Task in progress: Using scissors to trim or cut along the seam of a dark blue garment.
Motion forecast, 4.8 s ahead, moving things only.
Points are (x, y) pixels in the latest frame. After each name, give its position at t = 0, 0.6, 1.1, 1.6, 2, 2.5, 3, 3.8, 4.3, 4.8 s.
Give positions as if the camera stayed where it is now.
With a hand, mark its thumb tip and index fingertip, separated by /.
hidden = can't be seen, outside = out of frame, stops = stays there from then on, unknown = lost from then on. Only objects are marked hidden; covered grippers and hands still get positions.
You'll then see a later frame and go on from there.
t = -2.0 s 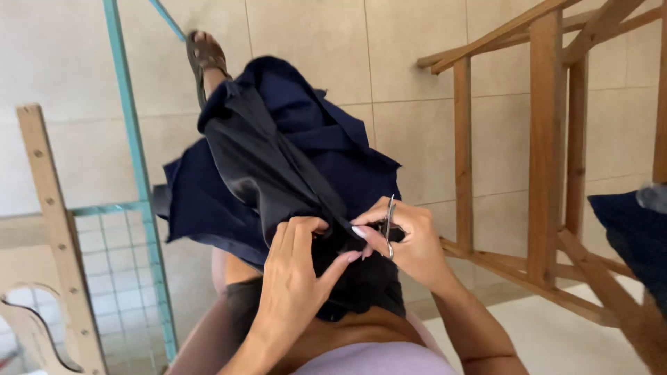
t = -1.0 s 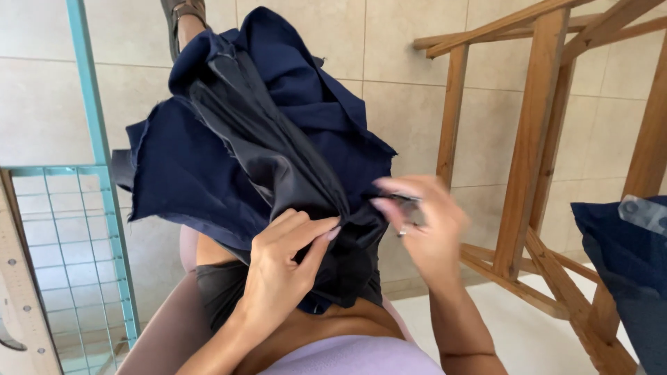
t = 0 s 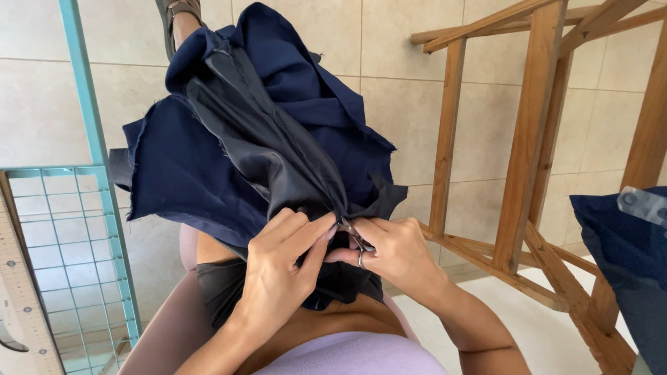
dark blue garment with black lining: (267, 147) (268, 146) (269, 146) (270, 148) (265, 155) (275, 183) (276, 143) (289, 133) (284, 133) (282, 133)
small metal scissors: (355, 239) (356, 239) (357, 237) (390, 227) (395, 204) (408, 303) (368, 216) (385, 218) (396, 208) (342, 234)
left hand: (327, 227)/(335, 217) (322, 226)/(332, 216) (323, 228)/(336, 213) (318, 228)/(334, 211) (314, 251)/(331, 225) (219, 68)/(250, 56) (342, 144)/(331, 129) (327, 200)/(323, 195) (322, 201)/(326, 195) (321, 207)/(324, 191)
right hand: (327, 255)/(362, 243) (330, 258)/(347, 239) (331, 249)/(352, 234) (351, 222)/(354, 189) (366, 187)/(368, 184) (363, 300)/(372, 297) (339, 213)/(337, 209) (354, 209)/(357, 205) (370, 209)/(376, 190) (322, 264)/(328, 265)

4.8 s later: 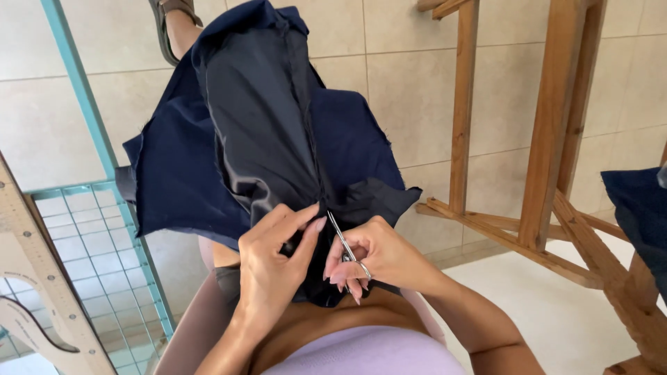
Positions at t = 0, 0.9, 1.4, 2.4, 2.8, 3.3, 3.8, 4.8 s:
small metal scissors: (345, 245) (336, 234) (335, 234) (337, 233) (363, 254) (369, 196) (371, 213) (337, 228)
left hand: (319, 221)/(321, 204) (307, 233)/(315, 206) (306, 235)/(315, 206) (306, 237)/(316, 205) (295, 230)/(310, 200) (277, 227)/(301, 204) (310, 198)/(316, 191) (312, 213)/(320, 188)
right hand: (326, 278)/(332, 277) (308, 259)/(335, 267) (308, 260)/(331, 267) (315, 259)/(320, 260) (330, 263)/(329, 256) (339, 191)/(342, 196) (344, 207)/(343, 202) (311, 256)/(322, 252)

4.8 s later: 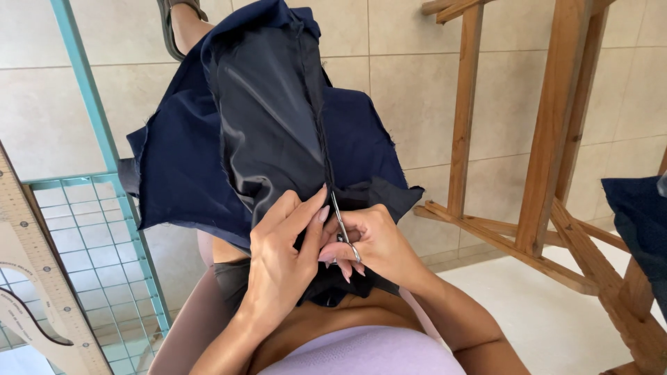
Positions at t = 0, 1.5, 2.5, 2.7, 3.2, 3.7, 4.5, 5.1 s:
small metal scissors: (343, 226) (368, 198) (429, 222) (354, 246) (346, 232) (344, 228) (345, 227) (384, 208)
right hand: (316, 253)/(327, 250) (340, 194)/(339, 197) (374, 216)/(388, 198) (328, 273)/(331, 263) (322, 257)/(329, 257) (317, 253)/(330, 255) (319, 252)/(333, 253) (346, 211)/(351, 176)

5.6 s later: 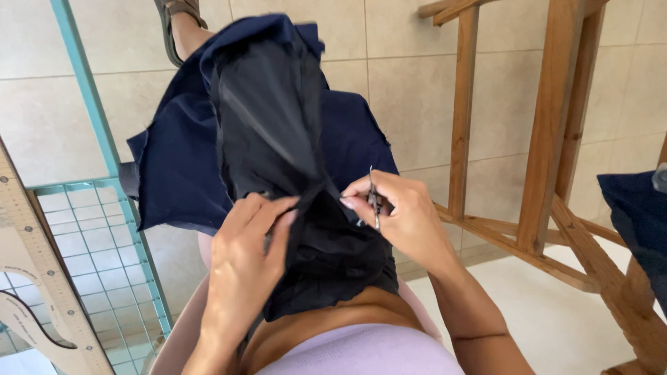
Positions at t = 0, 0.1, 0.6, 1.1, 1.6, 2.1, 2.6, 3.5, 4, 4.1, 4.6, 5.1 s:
small metal scissors: (374, 198) (371, 207) (382, 216) (395, 212) (347, 243) (348, 235) (349, 230) (385, 204) (388, 214) (390, 211) (348, 248) (347, 234)
left hand: (289, 212)/(296, 201) (321, 214)/(308, 196) (315, 204)/(326, 197) (328, 202)/(334, 198) (327, 208)/(336, 200) (327, 212)/(333, 197) (328, 212)/(333, 199) (290, 207)/(297, 207) (322, 203)/(322, 194) (319, 204)/(325, 202) (326, 207)/(330, 210) (325, 217)/(330, 216)
right hand: (346, 199)/(347, 200) (345, 208)/(347, 210) (356, 215)/(355, 216) (368, 210)/(367, 206) (324, 276)/(329, 263) (321, 261)/(330, 253) (322, 254)/(331, 251) (356, 203)/(356, 205) (361, 209)/(359, 211) (364, 204)/(362, 209) (321, 280)/(328, 268) (320, 259)/(334, 259)

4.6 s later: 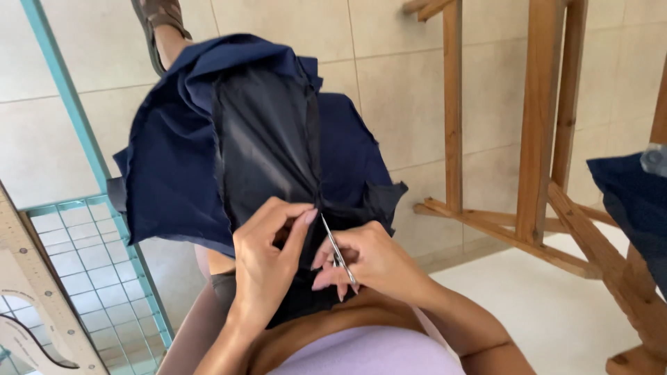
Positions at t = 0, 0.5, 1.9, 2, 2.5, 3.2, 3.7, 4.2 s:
small metal scissors: (337, 251) (335, 238) (359, 203) (353, 216) (363, 215) (332, 242) (333, 234) (332, 232)
left hand: (309, 212)/(314, 214) (309, 221)/(315, 221) (280, 217)/(287, 222) (287, 219)/(288, 220) (301, 210)/(309, 203) (309, 213)/(313, 207) stops
right hand: (310, 285)/(318, 273) (309, 264)/(323, 263) (338, 203)/(334, 201) (334, 213)/(323, 208) (340, 213)/(328, 204) (307, 267)/(314, 262) (308, 252)/(317, 253) (307, 252)/(317, 254)

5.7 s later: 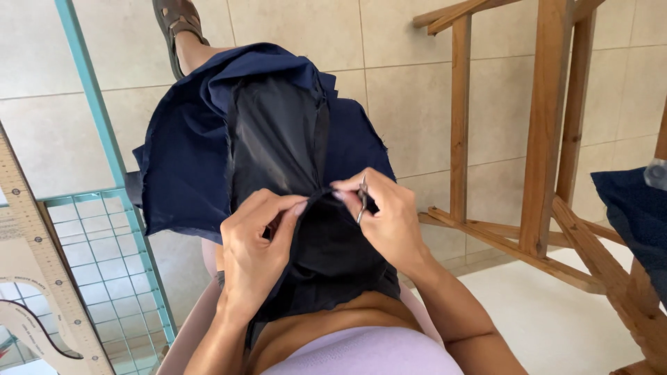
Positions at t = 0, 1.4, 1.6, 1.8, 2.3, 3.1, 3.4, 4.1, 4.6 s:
dark blue garment with black lining: (273, 175) (259, 177) (255, 181) (254, 182) (249, 188) (237, 190) stops
small metal scissors: (363, 196) (353, 222) (352, 228) (357, 234) (379, 249) (347, 262) stops
left hand: (298, 203)/(308, 201) (339, 233)/(296, 218) (312, 232)/(298, 231) (308, 241)/(304, 240) (315, 245)/(318, 241) (310, 249)/(316, 246) (308, 249)/(314, 246) stops
right hand: (336, 189)/(335, 186) (322, 228)/(321, 219) (327, 230)/(317, 224) (325, 230)/(318, 231) (344, 245)/(342, 240) (328, 295)/(355, 272) (329, 289)/(335, 262) (326, 284)/(337, 262) (328, 282)/(349, 270)

